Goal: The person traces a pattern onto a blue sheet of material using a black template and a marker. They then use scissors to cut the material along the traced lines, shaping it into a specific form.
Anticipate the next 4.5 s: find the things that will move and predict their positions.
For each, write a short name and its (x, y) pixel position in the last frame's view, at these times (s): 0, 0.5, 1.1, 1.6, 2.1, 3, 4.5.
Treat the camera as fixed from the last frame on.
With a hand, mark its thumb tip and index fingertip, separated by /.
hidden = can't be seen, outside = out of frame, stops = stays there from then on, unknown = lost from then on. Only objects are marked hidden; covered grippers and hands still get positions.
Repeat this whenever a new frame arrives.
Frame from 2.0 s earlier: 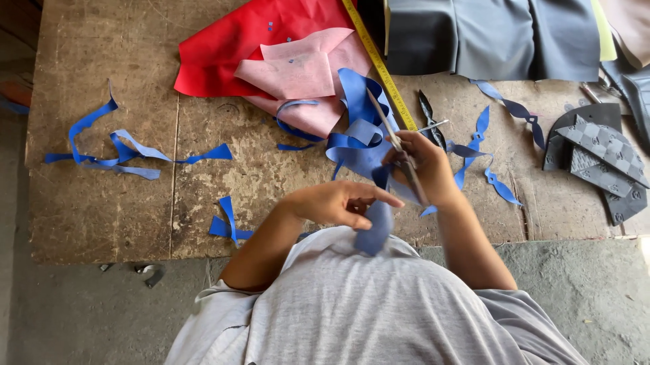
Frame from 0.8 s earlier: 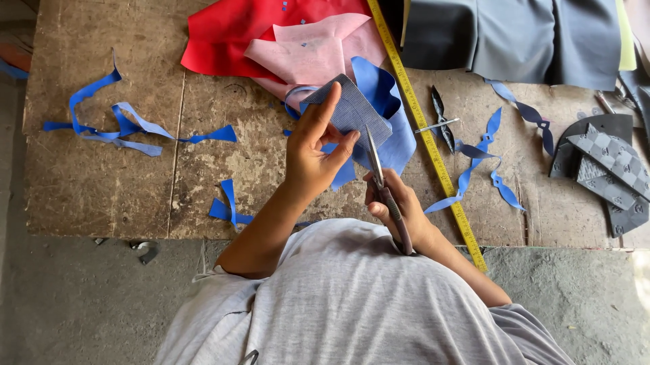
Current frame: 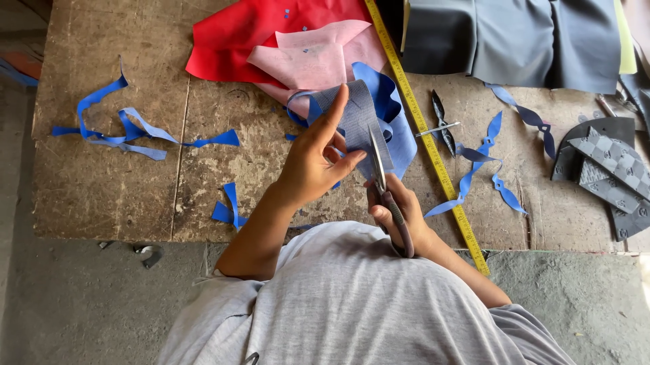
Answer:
large metal scissors: (385, 195) (386, 198) (388, 197) (388, 191) (395, 192) (396, 198) (398, 191)
blue strip of material with traced pattern: (357, 114) (365, 123) (363, 117) (371, 117) (361, 119) (366, 127) (368, 126)
left hand: (363, 152)/(341, 88) (366, 173)/(371, 97) (351, 140)/(351, 93) (373, 143)/(352, 101) (355, 151)/(360, 98) (360, 158)/(374, 109) (365, 178)/(362, 97)
right hand: (371, 208)/(366, 188) (375, 212)/(368, 193) (376, 215)/(371, 194) (382, 202)/(367, 186) (385, 218)/(376, 191) (385, 223)/(380, 194) (387, 209)/(380, 187)

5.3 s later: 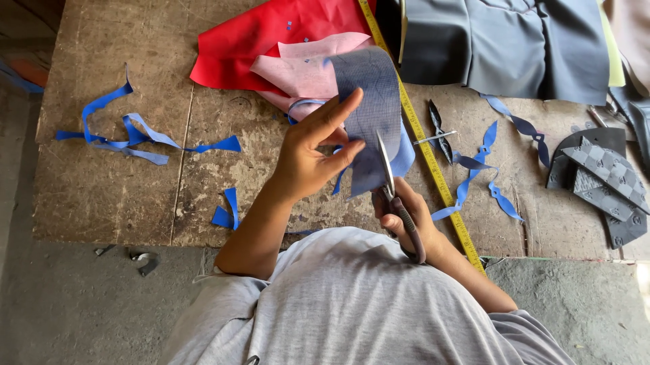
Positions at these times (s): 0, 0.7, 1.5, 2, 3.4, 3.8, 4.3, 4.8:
large metal scissors: (393, 198) (400, 193) (395, 196) (395, 194) (395, 194) (395, 190) (400, 186) (405, 179)
blue strip of material with traced pattern: (371, 117) (381, 125) (366, 126) (380, 124) (362, 134) (380, 142) (381, 147) (376, 157)
left hand: (359, 143)/(354, 95) (373, 163)/(367, 98) (367, 160)/(368, 102) (385, 146)/(367, 115) (356, 137)/(356, 99) (381, 150)/(362, 115) (377, 154)/(366, 114) (371, 161)/(374, 125)
right hand: (384, 219)/(374, 192) (389, 208)/(378, 172) (383, 217)/(376, 191) (394, 210)/(372, 182) (384, 222)/(379, 189) (392, 207)/(378, 160) (393, 208)/(379, 181) (395, 197)/(387, 173)

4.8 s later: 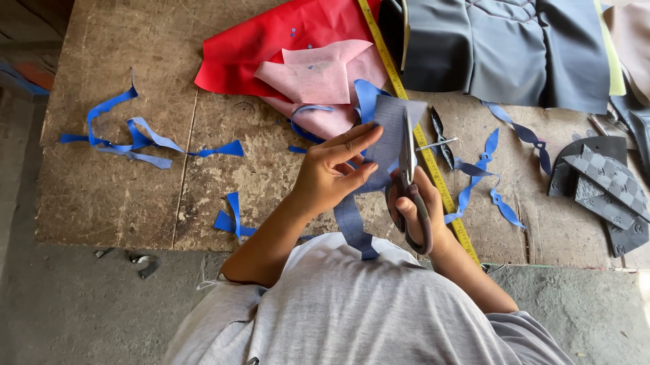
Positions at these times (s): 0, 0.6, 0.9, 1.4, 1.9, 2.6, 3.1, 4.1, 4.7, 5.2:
large metal scissors: (408, 185) (396, 177) (435, 159) (415, 171) (375, 190) (387, 192) (391, 194) (389, 193) (397, 193) (397, 197)
blue strip of material with traced pattern: (380, 162) (365, 169) (389, 174) (359, 126) (342, 112) (354, 116) (369, 124) (378, 128) stops
left hand: (375, 167)/(378, 131) (372, 156)/(356, 91) (363, 180)/(364, 165) (354, 130)/(355, 110) (343, 131)/(320, 99) (363, 148)/(345, 100) (367, 166)/(363, 104) (381, 147)/(370, 117) (366, 156)/(373, 117) (366, 154)/(374, 116)
right hand: (399, 203)/(390, 178) (377, 204)/(380, 174) (426, 179)/(424, 142) (399, 171)/(400, 158) (365, 206)/(360, 186) (373, 205)/(368, 184) (379, 204)/(375, 189) (384, 205)/(368, 189) (388, 223)/(379, 190) (390, 223)/(380, 195)

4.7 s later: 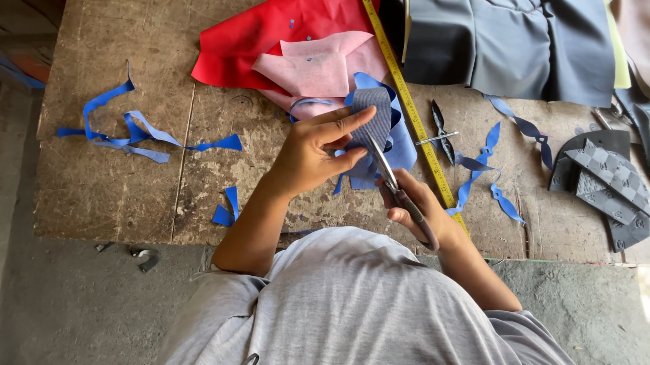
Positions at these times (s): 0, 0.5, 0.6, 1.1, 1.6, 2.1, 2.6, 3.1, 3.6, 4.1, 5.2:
blue strip of material with traced pattern: (373, 120) (375, 124) (373, 124) (370, 125) (367, 129) (373, 120) (366, 115) (364, 114) (372, 126) (374, 105) (383, 134)
left hand: (364, 152)/(371, 112) (364, 149)/(371, 111) (360, 141)/(366, 106) (366, 152)/(359, 101) (363, 165)/(367, 106) (365, 165)/(372, 109) (356, 134)/(353, 109) (364, 143)/(345, 102) (372, 148)/(358, 101) (368, 150)/(369, 104) (385, 149)/(372, 120)
right hand: (386, 219)/(378, 185) (388, 219)/(378, 191) (385, 221)/(376, 192) (384, 214)/(363, 188) (382, 211)/(375, 192) (379, 214)/(373, 190) (380, 215)/(372, 196) (381, 209)/(367, 194) (384, 206)/(373, 190) (384, 209)/(375, 185) (387, 204)/(375, 174)

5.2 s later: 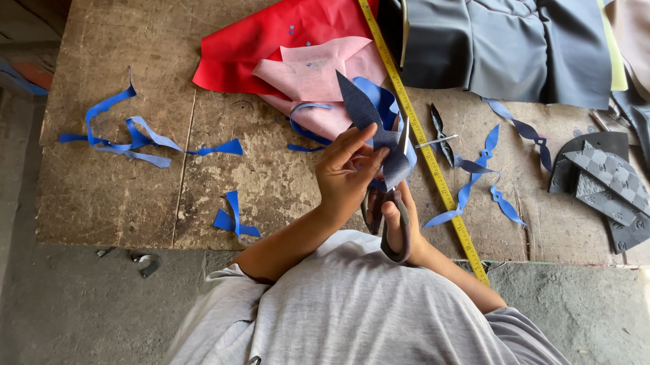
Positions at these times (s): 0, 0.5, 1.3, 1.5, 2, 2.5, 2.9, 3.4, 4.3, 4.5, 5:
large metal scissors: (391, 195) (447, 155) (438, 154) (433, 162) (432, 160) (419, 169) (425, 163) (378, 183) (397, 177) (422, 160) (468, 157)
blue strip of material with traced pattern: (382, 138) (390, 159) (395, 166) (392, 169) (391, 167) (386, 167) (372, 164) (355, 123) (387, 146) (392, 152) (345, 118)
left hand: (384, 152)/(371, 124) (382, 165)/(396, 160) (393, 173)/(394, 160) (394, 171)/(394, 162) (392, 167)/(395, 156) (382, 155)/(389, 164) (374, 163)/(372, 158) (367, 144)/(360, 133) (387, 157)/(378, 148) (394, 159)/(385, 150) (353, 128)/(342, 93)
right hand: (387, 207)/(374, 178) (410, 166)/(427, 142) (395, 171)/(419, 142) (396, 173)/(417, 147) (399, 167)/(417, 145) (394, 169)/(410, 146) (393, 163)/(413, 141) (365, 187)/(365, 171) (396, 181)/(382, 174) (416, 165)/(401, 154) (428, 165)/(462, 141)

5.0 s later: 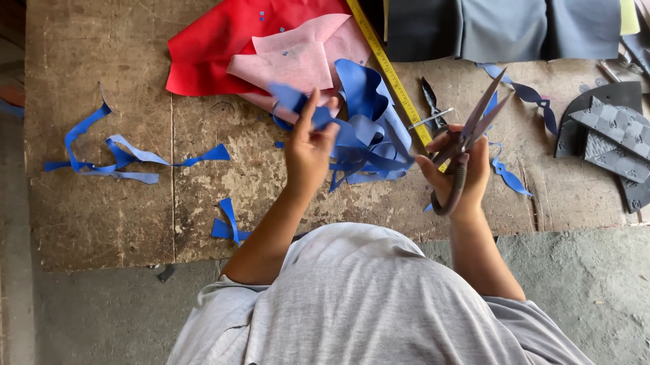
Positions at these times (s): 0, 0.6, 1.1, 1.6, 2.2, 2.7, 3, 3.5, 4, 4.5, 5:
large metal scissors: (460, 145) (438, 143) (427, 146) (429, 150) (422, 161) (378, 182) (376, 180) (376, 182) (383, 181) (367, 164) (380, 180)
blue strip of material with traced pattern: (323, 118) (387, 154) (383, 158) (384, 163) (382, 160) (330, 129) (327, 127) (330, 128) (351, 141) (318, 138) (334, 158)
left hand: (334, 127)/(315, 93) (388, 170)/(389, 143) (385, 164)/(388, 145) (385, 166)/(390, 155) (372, 160)/(371, 151) (356, 144)/(348, 133) (355, 142)/(346, 131) (358, 143)/(351, 133) (362, 153)/(353, 140) (345, 144)/(334, 126) (325, 159)/(316, 133)
right hand: (418, 157)/(453, 128) (395, 160)/(424, 130) (388, 163)/(412, 130) (391, 163)/(412, 134) (384, 165)/(412, 136) (366, 204)/(359, 168) (363, 207)/(359, 169) (362, 206)/(358, 176) (379, 203)/(365, 174) (356, 176)/(367, 162) (476, 148)/(495, 131)

